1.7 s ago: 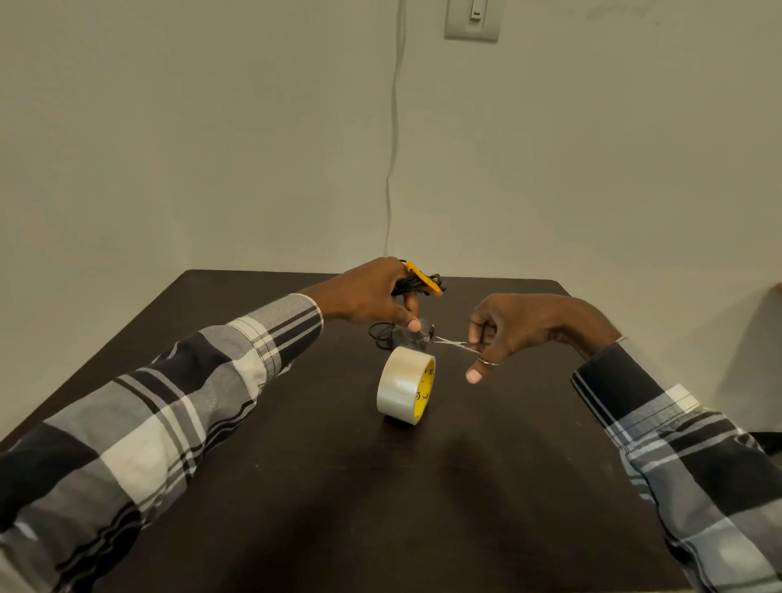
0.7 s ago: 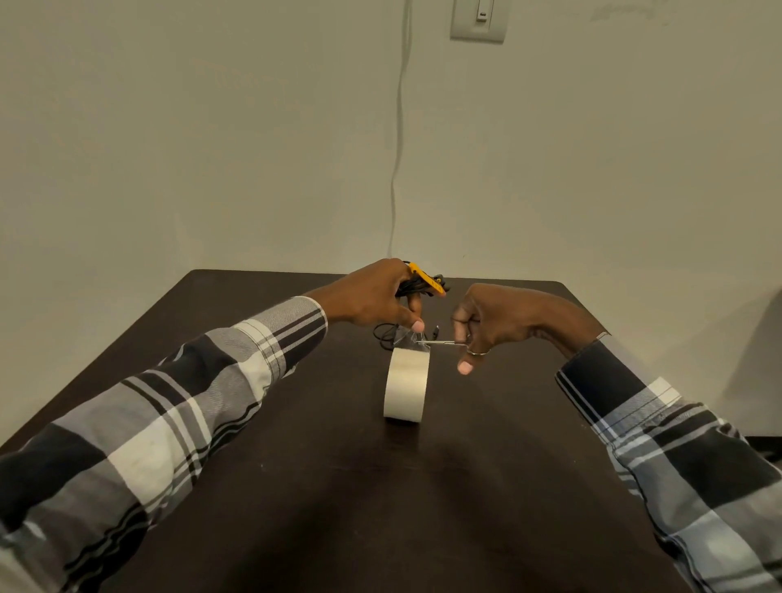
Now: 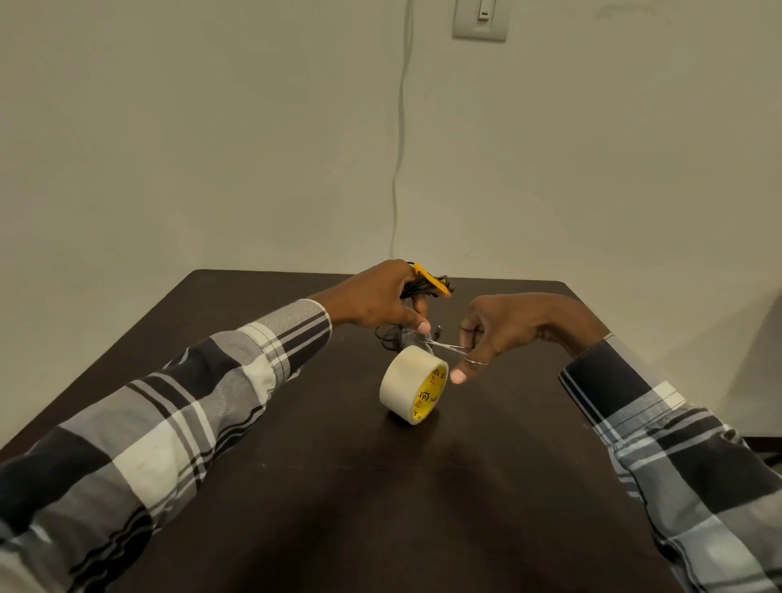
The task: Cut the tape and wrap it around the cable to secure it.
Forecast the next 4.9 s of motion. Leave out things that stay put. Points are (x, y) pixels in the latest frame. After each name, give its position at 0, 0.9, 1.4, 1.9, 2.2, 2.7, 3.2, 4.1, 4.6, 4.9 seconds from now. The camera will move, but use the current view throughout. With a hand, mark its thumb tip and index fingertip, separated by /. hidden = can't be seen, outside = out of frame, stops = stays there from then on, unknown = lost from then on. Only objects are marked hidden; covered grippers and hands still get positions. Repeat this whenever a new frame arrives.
clear tape roll with yellow core: (413, 385) (415, 387) (414, 386) (407, 393) (407, 393) (393, 416) (449, 399) (500, 411) stops
small metal scissors: (455, 350) (452, 351) (440, 345) (464, 338) (476, 379) (438, 372) (474, 348) (501, 328) (479, 350) (477, 358)
piece of clear tape: (418, 336) (417, 338) (421, 336) (411, 314) (415, 322) (421, 326) (420, 318) (455, 341) (458, 310) (466, 303)
coiled black cable with yellow tie: (426, 285) (426, 285) (429, 283) (406, 263) (410, 274) (410, 280) (404, 276) (430, 298) (426, 292) (445, 286)
left hand: (431, 326)/(449, 292) (430, 327)/(447, 293) (435, 325)/(448, 293) (423, 300)/(425, 272) (426, 308)/(428, 284) (429, 314)/(428, 288) (426, 310)/(424, 284) (469, 330)/(452, 299) (465, 333)/(446, 291) (475, 336)/(466, 298)
right hand: (450, 375)/(467, 363) (456, 382)/(466, 364) (442, 374)/(455, 357) (456, 370)/(471, 352) (461, 411)/(478, 399) (420, 396)/(422, 378) (477, 371)/(484, 373) (485, 355)/(502, 342) (464, 366)/(476, 343) (463, 368)/(479, 353)

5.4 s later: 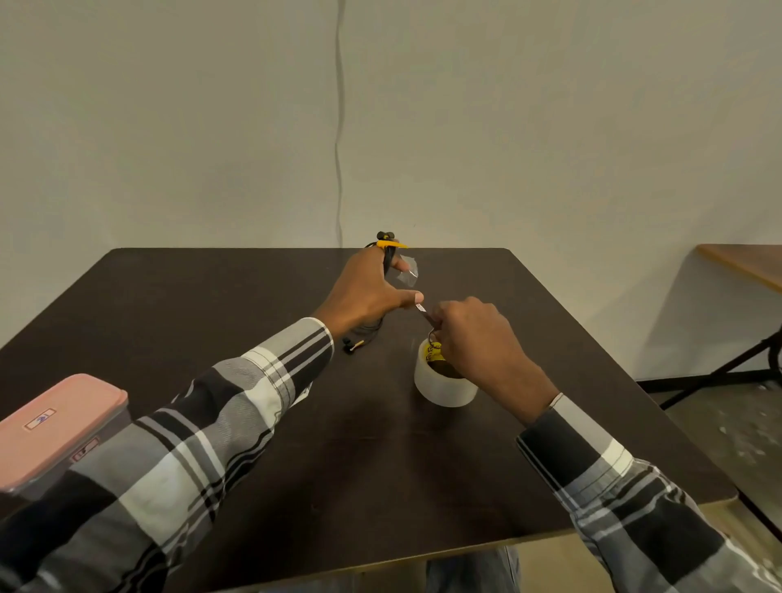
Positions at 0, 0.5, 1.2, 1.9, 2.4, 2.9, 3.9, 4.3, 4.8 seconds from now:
small metal scissors: (430, 319) (452, 352) (454, 361) stops
piece of clear tape: (407, 270) (404, 291) (415, 297) (413, 300) (400, 248) (360, 252) (382, 251) (400, 259) (402, 256)
coiled black cable with yellow tie: (387, 252) (370, 271) (370, 271) (364, 274) (356, 300) (366, 308) (378, 306) (385, 300) (385, 294)
left hand: (425, 293)/(406, 261) (397, 286)/(400, 274) (401, 285)/(406, 268) (389, 288)/(391, 272) (370, 280)/(378, 312) (381, 268)/(365, 300) (382, 242)/(351, 292) (388, 245)/(360, 292) (382, 245)/(385, 261)
right hand: (434, 326)/(436, 318) (446, 363)/(458, 362) (441, 281)/(439, 298) (420, 290)/(432, 272) (416, 275)/(430, 231) (385, 285)/(402, 236) (386, 296)/(401, 242) (392, 298)/(406, 241) (396, 286)/(427, 228)

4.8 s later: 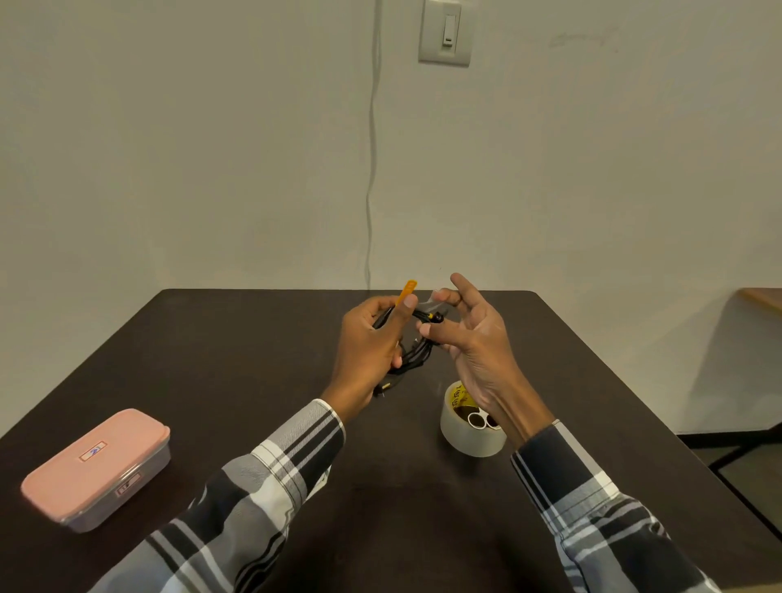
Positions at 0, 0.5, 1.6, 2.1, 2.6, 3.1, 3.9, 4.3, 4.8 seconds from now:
piece of clear tape: (429, 303) (427, 301) (419, 308) (421, 313) (427, 305) (429, 307) (427, 319) hidden hidden
coiled black cable with yellow tie: (412, 340) (412, 344) (417, 348) stops
left hand: (410, 295)/(413, 308) (405, 301)/(412, 314) (407, 302)/(418, 312) (407, 305)/(420, 321) (412, 305)/(424, 320) (417, 304)/(427, 318) (415, 309)/(421, 314) (432, 325)/(426, 317) (411, 329)/(420, 327)
right hand: (423, 333)/(453, 277) (423, 327)/(461, 274) (418, 324)/(449, 278) (415, 322)/(453, 278) (416, 312)/(443, 288) (418, 315)/(445, 296) (422, 328)/(425, 319) (427, 324)/(423, 317) (427, 328)/(422, 332)

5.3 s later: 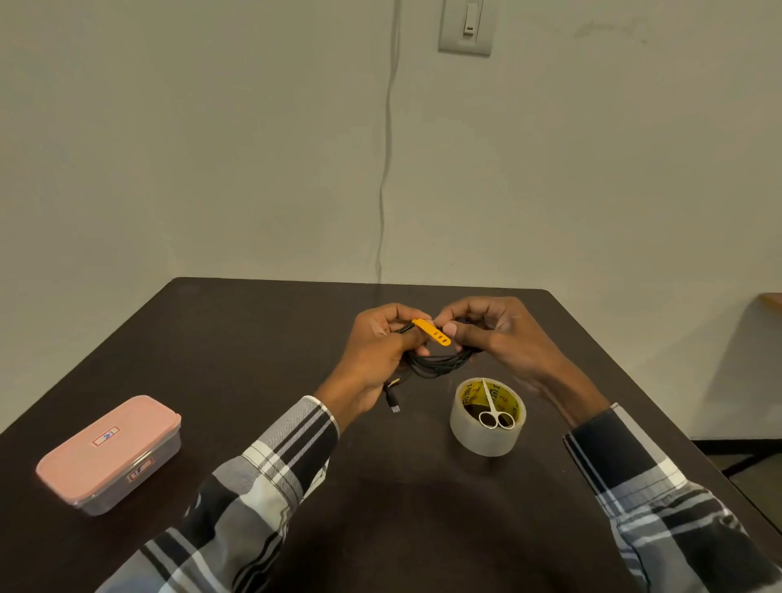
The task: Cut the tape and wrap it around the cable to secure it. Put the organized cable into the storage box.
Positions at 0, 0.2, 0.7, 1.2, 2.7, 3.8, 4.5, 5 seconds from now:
piece of clear tape: hidden hidden hidden hidden (393, 354) (382, 429) stops
coiled black cable with yellow tie: (435, 350) (431, 351) (430, 355) (436, 364) (387, 379) (362, 455) stops
left hand: (429, 333)/(430, 323) (426, 335)/(430, 328) (424, 340)/(428, 334) (431, 343)/(433, 338) (382, 349)/(394, 353) (353, 433)/(348, 426) (331, 400)/(328, 408) (259, 386)/(260, 389)
right hand: (445, 328)/(436, 324) (443, 349)/(434, 326) (436, 338)/(432, 333) (442, 331)/(438, 333) (399, 355)/(395, 347) (385, 427)/(383, 434) (398, 379)/(395, 393) (279, 373)/(279, 379)

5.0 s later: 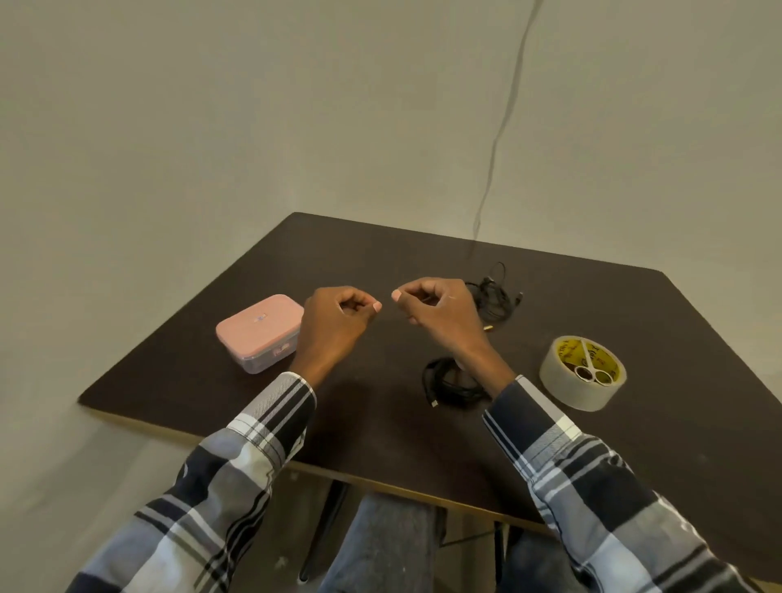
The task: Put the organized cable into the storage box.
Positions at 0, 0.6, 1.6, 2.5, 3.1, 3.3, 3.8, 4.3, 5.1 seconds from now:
coiled black cable with yellow tie: (453, 383) (453, 383) (453, 383) (453, 383) (462, 373) (462, 373) (438, 288) (390, 307) (387, 329)
pink plastic lid: (260, 324) (267, 321) (388, 305) stops
clear plastic storage box: (269, 351) (283, 346) (387, 333) stops
left hand: (378, 300)/(378, 303) (290, 337)/(247, 312) (381, 354)/(352, 285) (379, 319)/(351, 283) (451, 358)/(431, 363) (451, 361)/(432, 363) (423, 286)/(412, 292) (378, 295)/(369, 314) (373, 312)/(371, 314)
right hand: (397, 292)/(395, 298) (288, 342)/(287, 305) (418, 315)/(414, 302) (443, 274)/(446, 281) (474, 366)/(480, 358) (481, 361)/(480, 353) (449, 273)/(453, 267) (395, 292)/(399, 285) (408, 322)/(410, 310)

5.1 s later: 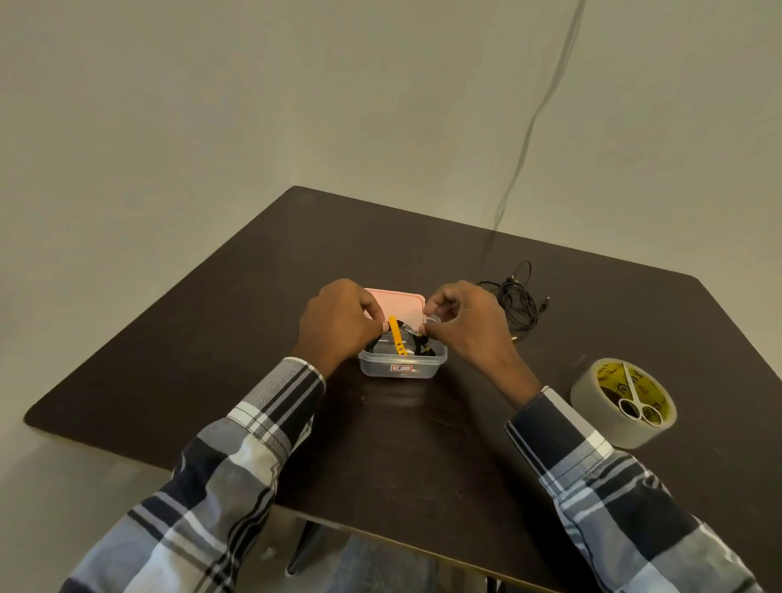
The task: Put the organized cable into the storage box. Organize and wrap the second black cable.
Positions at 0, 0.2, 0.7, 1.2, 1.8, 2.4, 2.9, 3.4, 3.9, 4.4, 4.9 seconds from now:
coiled black cable with yellow tie: (401, 341) (397, 345) (326, 326) stops
pink plastic lid: (397, 307) (392, 307) (365, 305) (386, 307) stops
clear plastic storage box: (402, 355) (393, 359) (328, 335) (319, 331) stops
thin black earphone cable: (516, 303) (516, 303) (516, 303) (516, 303) (516, 303) (535, 296) (527, 294) (548, 292) (569, 269) (553, 291) (556, 298)
left hand: (383, 318)/(382, 320) (380, 326)/(373, 322) (302, 292)/(289, 310) (476, 314)/(465, 319) (518, 335)/(509, 325) (500, 320)/(501, 307) (501, 321)/(499, 309) (539, 304)/(539, 271) (533, 237)/(541, 236) (503, 238)/(509, 229) (523, 261)/(497, 238)
right hand: (423, 330)/(426, 318) (420, 329)/(421, 321) (362, 295)/(363, 303) (514, 337)/(513, 337) (529, 329)/(531, 316) (563, 324)/(558, 309) (538, 315)/(534, 302) (554, 284)/(544, 288) (592, 258)/(592, 242) (621, 246)/(620, 235) (678, 199)/(652, 186)

